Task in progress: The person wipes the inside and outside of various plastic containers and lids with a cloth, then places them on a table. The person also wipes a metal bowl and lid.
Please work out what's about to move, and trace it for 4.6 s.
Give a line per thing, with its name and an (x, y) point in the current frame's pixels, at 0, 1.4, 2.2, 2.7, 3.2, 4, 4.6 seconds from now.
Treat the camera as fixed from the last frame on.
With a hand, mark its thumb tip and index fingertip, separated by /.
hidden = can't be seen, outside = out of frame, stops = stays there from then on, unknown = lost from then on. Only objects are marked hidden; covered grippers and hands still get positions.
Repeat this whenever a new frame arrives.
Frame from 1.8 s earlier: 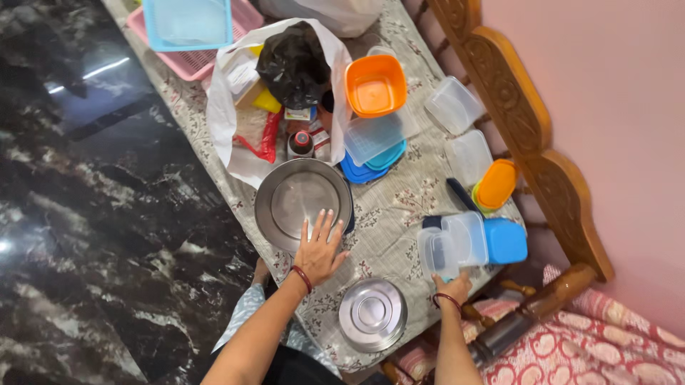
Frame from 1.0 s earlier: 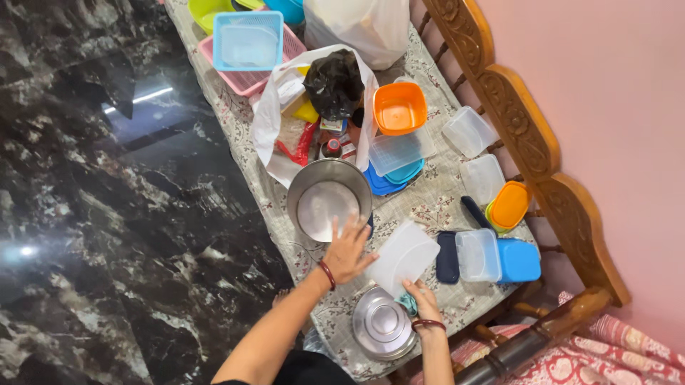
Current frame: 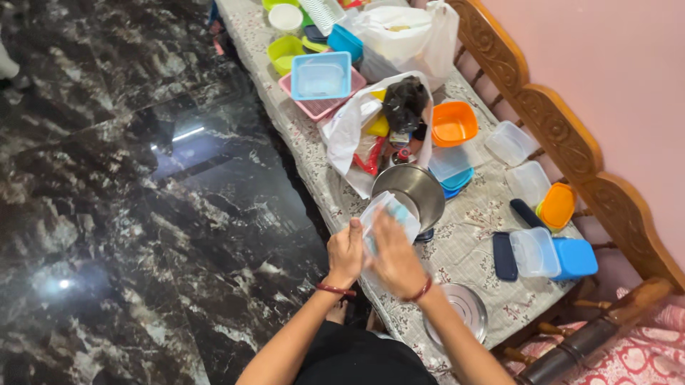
clear oblong plastic container: (387, 222) (388, 265) (388, 236) (395, 245) (414, 261) (408, 274) (412, 276)
teal wiping cloth: (394, 216) (411, 234) (411, 251) (406, 254) (444, 226) (417, 276) hidden
left hand: (356, 217)/(360, 240) (390, 250)/(377, 254) (396, 243)/(402, 257) (370, 240)/(381, 260) (381, 253)/(385, 278) (409, 259)/(405, 275) (405, 259)/(398, 275)
right hand: (361, 261)/(377, 214) (401, 258)/(414, 209) (387, 277)/(408, 231) (382, 322)/(394, 247) (442, 239)/(443, 192) (419, 254)/(415, 235) (418, 260)/(412, 254)

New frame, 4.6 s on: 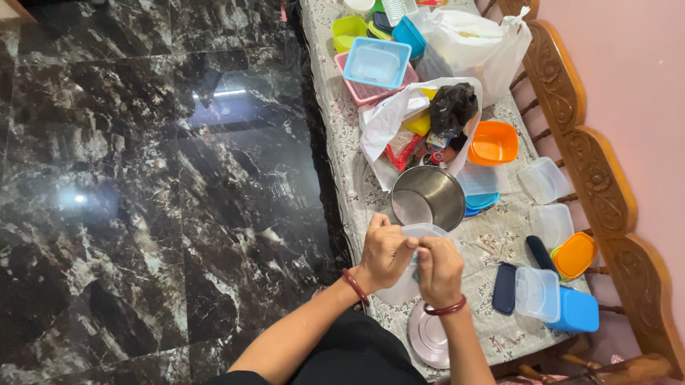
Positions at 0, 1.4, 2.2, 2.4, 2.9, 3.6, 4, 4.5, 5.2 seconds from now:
clear oblong plastic container: (415, 260) (412, 267) (418, 255) (396, 245) (426, 253) (427, 254) (421, 262) (425, 236) (420, 207)
teal wiping cloth: hidden (434, 263) (460, 247) (447, 244) (436, 244) (423, 244) (451, 241) (450, 227) (411, 233)
left hand: (415, 240)/(401, 257) (377, 208)/(388, 246) (406, 211)/(388, 232) (429, 237)/(419, 249) (423, 236)/(422, 250) (413, 230)/(415, 246) (434, 257)/(397, 255) (413, 222)/(407, 242) (392, 209)/(401, 225)
right hand: (425, 248)/(421, 242) (441, 239)/(444, 225) (463, 227)/(469, 221) (438, 230)/(446, 221) (426, 234)/(430, 222) (419, 231)/(423, 222) (456, 217)/(455, 224) (473, 216)/(467, 211) (396, 251)/(407, 217)

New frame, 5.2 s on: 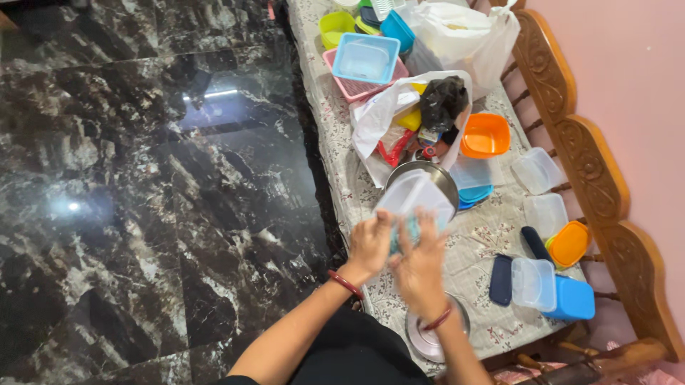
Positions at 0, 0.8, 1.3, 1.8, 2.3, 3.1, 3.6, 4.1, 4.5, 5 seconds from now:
clear oblong plastic container: (414, 206) (418, 230) (410, 262) (400, 209) (369, 264) (414, 237) (415, 237) (430, 201) (445, 172) (482, 187)
teal wiping cloth: (406, 233) (403, 248) (483, 250) (367, 261) (395, 261) (438, 212) (418, 211) (417, 210) (488, 187) (483, 207)
left hand: (386, 211)/(396, 225) (375, 218)/(394, 235) (370, 205)/(360, 232) (357, 178)/(356, 208) (363, 197)/(345, 219) (390, 207)/(424, 226) (393, 206)/(419, 222) (411, 165)/(437, 178) (431, 131)/(453, 153) (439, 156)/(441, 170)
right hand: (392, 252)/(402, 217) (375, 272)/(390, 236) (498, 259)/(503, 230) (402, 260)/(388, 238) (423, 243)/(411, 250) (451, 230)/(452, 206) (409, 233)/(409, 218) (422, 219)/(421, 218) (483, 180)/(480, 194) (489, 196)/(487, 204)

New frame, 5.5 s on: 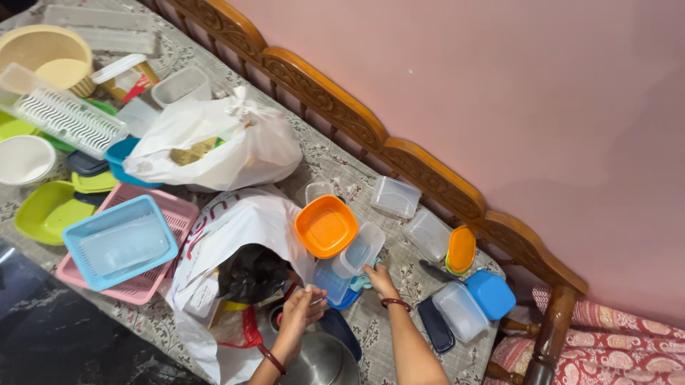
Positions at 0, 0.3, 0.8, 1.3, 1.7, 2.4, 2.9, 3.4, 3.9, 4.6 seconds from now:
clear oblong plastic container: (360, 250) (374, 254) stops
teal wiping cloth: (364, 280) (375, 282) (448, 266) (431, 270) (410, 339) outside (472, 354) outside outside outside
navy oblong lid: (435, 271) (435, 271) (435, 271) (417, 267) (411, 315) (424, 364) outside outside outside outside
left hand: (307, 288)/(319, 294) (325, 288)/(331, 295) (365, 300)/(370, 309) (381, 302)/(386, 311) (377, 311)/(390, 307) (377, 354)/(390, 354) outside/(418, 372) (397, 382)/(404, 359) (397, 382)/(413, 368) (388, 370)/(418, 377)
right hand: (360, 259)/(362, 266) (375, 268)/(381, 275) (430, 275)/(450, 260) (431, 279)/(430, 270) (419, 367)/(409, 347) outside (478, 370)/(479, 357) outside outside outside/(422, 381)

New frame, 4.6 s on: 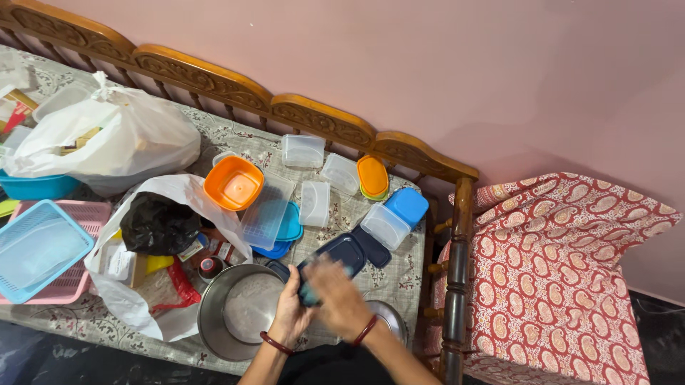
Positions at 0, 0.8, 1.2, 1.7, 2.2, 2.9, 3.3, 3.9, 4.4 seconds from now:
teal wiping cloth: (310, 291) (381, 245) (374, 243) (365, 240) (353, 237) hidden hidden (300, 232) (249, 323)
navy oblong lid: (335, 263) (292, 238) (281, 222) (284, 216) stops
clear plastic container with barcode label: (385, 227) (385, 227) (377, 226) (367, 249) (350, 253) (314, 263) (304, 270) (289, 278) (276, 266)
left hand: (289, 266)/(318, 265) (272, 240)/(279, 242) (271, 236)/(273, 238) (306, 239)/(304, 238) (348, 257)/(333, 261) (262, 261)/(290, 277) (239, 276)/(266, 295) (229, 288)/(269, 274) (237, 294)/(271, 285)
right hand: (307, 311)/(314, 262) (383, 247)/(384, 232) (388, 224)/(388, 207) (375, 241)/(373, 232) (362, 239)/(353, 231) (320, 261)/(327, 214) (294, 318)/(292, 255) (337, 257)/(305, 226) outside/(252, 338)

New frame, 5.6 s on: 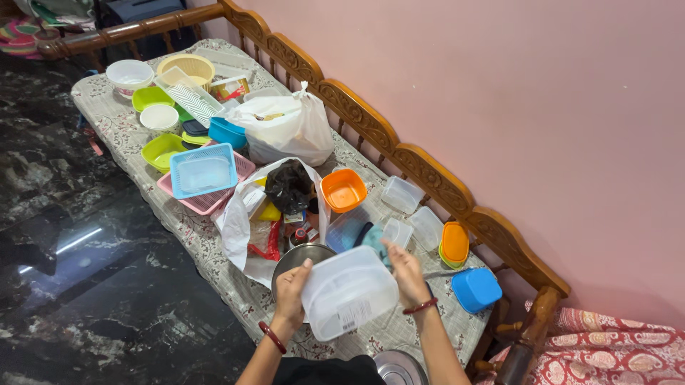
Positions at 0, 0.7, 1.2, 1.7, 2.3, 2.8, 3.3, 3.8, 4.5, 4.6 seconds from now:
teal wiping cloth: (376, 242) hidden hidden (318, 286) (292, 250) (285, 311) (260, 317) (236, 322) hidden hidden
clear plastic container with barcode label: (349, 292) (324, 287) (331, 277) (304, 268) (280, 268) (265, 291) (282, 325) (257, 338) (222, 366) (220, 369)
left hand: (306, 264)/(316, 278) (314, 299)/(280, 241) (323, 319)/(294, 257) (277, 273)/(282, 256) (262, 276)/(262, 261) (246, 302)/(246, 286) (257, 339)/(263, 319) (220, 354)/(249, 335) (182, 379)/(207, 369) (182, 382)/(206, 370)
right hand: (390, 251)/(378, 243) (343, 298)/(363, 293) (323, 312)/(305, 300) (310, 324)/(293, 313) (300, 243)/(293, 232) (287, 316)/(269, 296) (265, 362)/(252, 331) (240, 338)/(234, 325) (205, 369)/(199, 356) (208, 365)/(205, 350)

